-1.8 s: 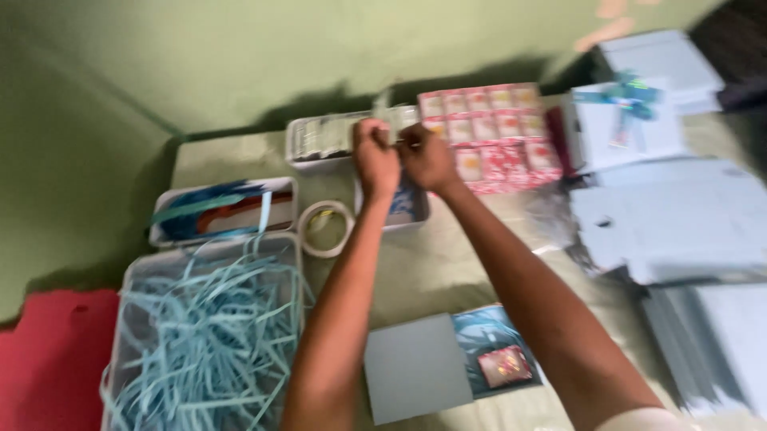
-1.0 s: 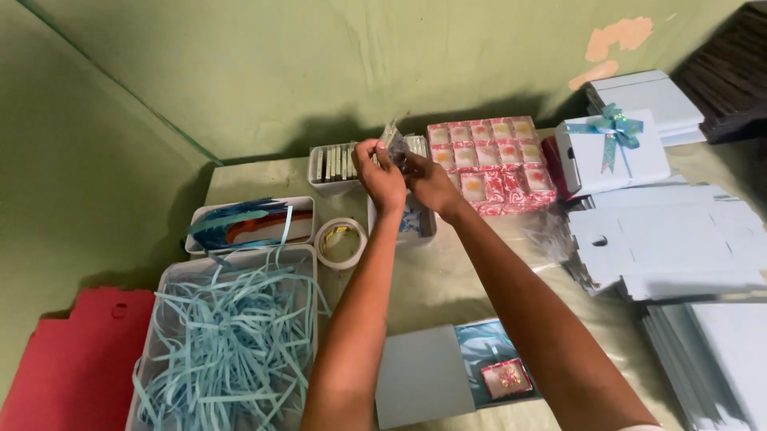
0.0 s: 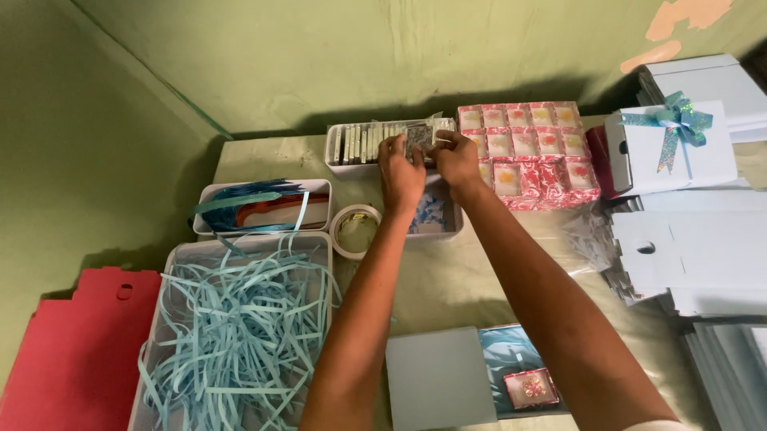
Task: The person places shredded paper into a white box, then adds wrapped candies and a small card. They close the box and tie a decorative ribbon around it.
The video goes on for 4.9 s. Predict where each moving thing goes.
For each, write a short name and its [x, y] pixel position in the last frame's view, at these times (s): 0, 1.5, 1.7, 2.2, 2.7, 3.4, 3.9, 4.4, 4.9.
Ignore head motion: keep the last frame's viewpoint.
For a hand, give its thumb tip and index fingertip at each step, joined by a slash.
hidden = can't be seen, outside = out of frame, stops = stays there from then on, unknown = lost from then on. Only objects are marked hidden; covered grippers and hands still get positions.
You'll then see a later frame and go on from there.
dark patterned packet in clear wrap: [419, 138] [437, 143] [462, 188] [534, 367] [547, 394] [516, 395] [529, 406] [527, 403] [532, 392]
left hand: [416, 149]/[407, 138] [436, 166]/[409, 134] [447, 191]/[430, 167] [523, 371]/[503, 333] [516, 411]/[503, 379] [493, 406]/[489, 384] [521, 420]/[533, 394] [517, 404]/[523, 386] [525, 399]/[519, 363]
right hand: [428, 152]/[435, 135] [451, 152]/[462, 131] [473, 196]/[478, 173] [564, 386]/[568, 361] [578, 402]/[590, 368] [525, 404]/[532, 371] [547, 408]/[551, 372] [530, 412]/[541, 370] [552, 394]/[548, 388]

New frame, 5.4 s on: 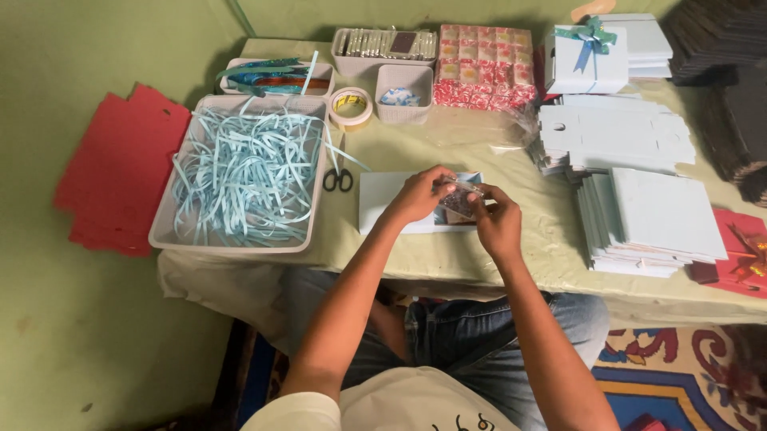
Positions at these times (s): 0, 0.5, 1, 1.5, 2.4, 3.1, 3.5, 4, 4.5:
dark patterned packet in clear wrap: [460, 198] [450, 201] [444, 205] [440, 205] [448, 208] [448, 210] [446, 210] [448, 210] hidden
left hand: [455, 186]/[455, 176] [423, 243]/[423, 173] [421, 242]/[424, 175] [420, 242]/[423, 176] [462, 221]/[449, 188] [451, 220]/[454, 197] [446, 219]/[451, 192] [447, 215]/[446, 205] [448, 212]/[447, 194]
right hand: [472, 195]/[475, 190] [466, 200]/[465, 199] [451, 200]/[452, 199] [448, 202]/[451, 199] [464, 211]/[454, 203] [456, 222]/[452, 204] [459, 218]/[458, 202] [459, 211]/[459, 199] [453, 215]/[452, 193]

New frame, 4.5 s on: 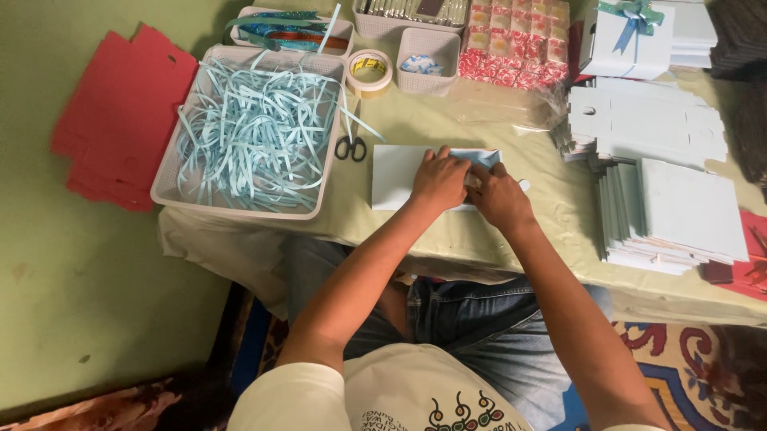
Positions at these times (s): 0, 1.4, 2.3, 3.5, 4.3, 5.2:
left hand: [463, 189]/[465, 170] [468, 194]/[473, 192] [472, 205]/[472, 202] [463, 181]/[463, 169] [466, 189]/[475, 183] [427, 177]/[432, 171]
right hand: [469, 193]/[471, 170] [490, 196]/[492, 197] [482, 211]/[482, 207] [468, 213]/[476, 191] [481, 220]/[489, 189] [491, 207]/[506, 185]

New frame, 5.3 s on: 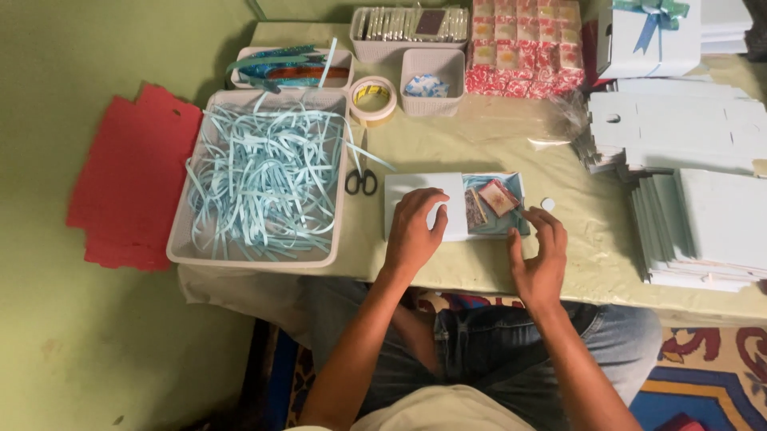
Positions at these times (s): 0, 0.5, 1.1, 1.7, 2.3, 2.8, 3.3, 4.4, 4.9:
small blue-and-white wrapped candy: hidden hidden hidden hidden hidden hidden hidden [444, 13] [505, 166]
left hand: [444, 208]/[448, 200] [438, 124]/[435, 116] [428, 85]/[429, 78] [426, 80]/[427, 80] [424, 76]/[427, 82] [421, 69]/[425, 71] [419, 68]/[425, 59] [444, 55]/[440, 51] [488, 166]/[483, 158]
right hand: [513, 229]/[524, 212] [464, 119]/[470, 115] [442, 87]/[442, 83] [440, 85]/[444, 90] [437, 84]/[444, 86] [436, 81]/[440, 83] [435, 77]/[434, 79] [451, 53]/[450, 55] [502, 168]/[499, 168]

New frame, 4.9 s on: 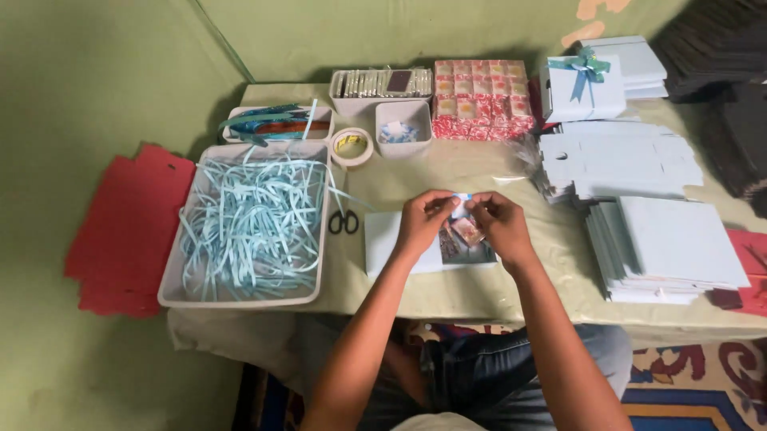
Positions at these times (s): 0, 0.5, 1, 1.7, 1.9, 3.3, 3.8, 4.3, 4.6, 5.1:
pale blue-white sliding gift box: [429, 241] [429, 241] [429, 241] [429, 241] [429, 241] [430, 239] [440, 252] [447, 265] stops
small blue-and-white wrapped candy: [463, 204] [513, 365] [520, 344] [505, 312] [501, 317] [497, 358] [497, 358] [497, 358] [497, 358] hidden
left hand: [458, 202]/[455, 195] [469, 243]/[471, 233] [469, 241]/[469, 227] [462, 236]/[465, 224] [463, 238]/[465, 223] [393, 246]/[366, 225] [383, 243]/[366, 227] [391, 239]/[382, 220] [388, 242]/[386, 224] [409, 243]/[403, 223]
right hand: [471, 203]/[468, 203] [486, 248]/[488, 241] [485, 238]/[490, 235] [477, 249]/[472, 241] [476, 250]/[472, 241] [494, 260]/[496, 243] [506, 250]/[514, 232] [516, 247]/[504, 231] [506, 246]/[496, 232] [496, 247]/[486, 233]

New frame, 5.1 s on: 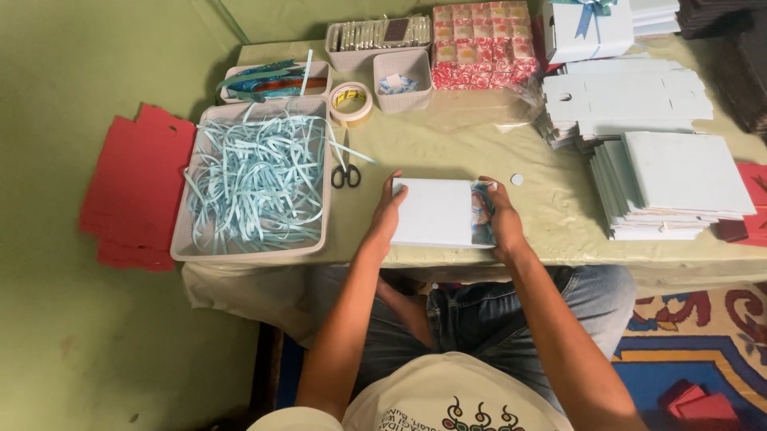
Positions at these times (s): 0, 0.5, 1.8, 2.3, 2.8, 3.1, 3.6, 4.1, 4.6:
pale blue-white sliding gift box: [442, 213] [441, 216] [441, 212] [447, 211] [449, 205] [449, 204] [444, 202] [426, 195] [426, 195]
left hand: [404, 186]/[398, 169] [404, 190]/[398, 174] [417, 187]/[406, 169] [431, 189]/[409, 166] [418, 184]/[408, 163] [429, 188]/[410, 164] [426, 186]/[406, 167] [386, 171]/[381, 159] [256, 118]/[262, 117]
right hand: [491, 188]/[482, 176] [479, 185]/[479, 181] [488, 174]/[478, 172] [485, 174]/[480, 171] [478, 181]/[488, 165] [468, 177]/[484, 165] [467, 180]/[481, 163] [433, 162]/[439, 150] [293, 123]/[295, 118]

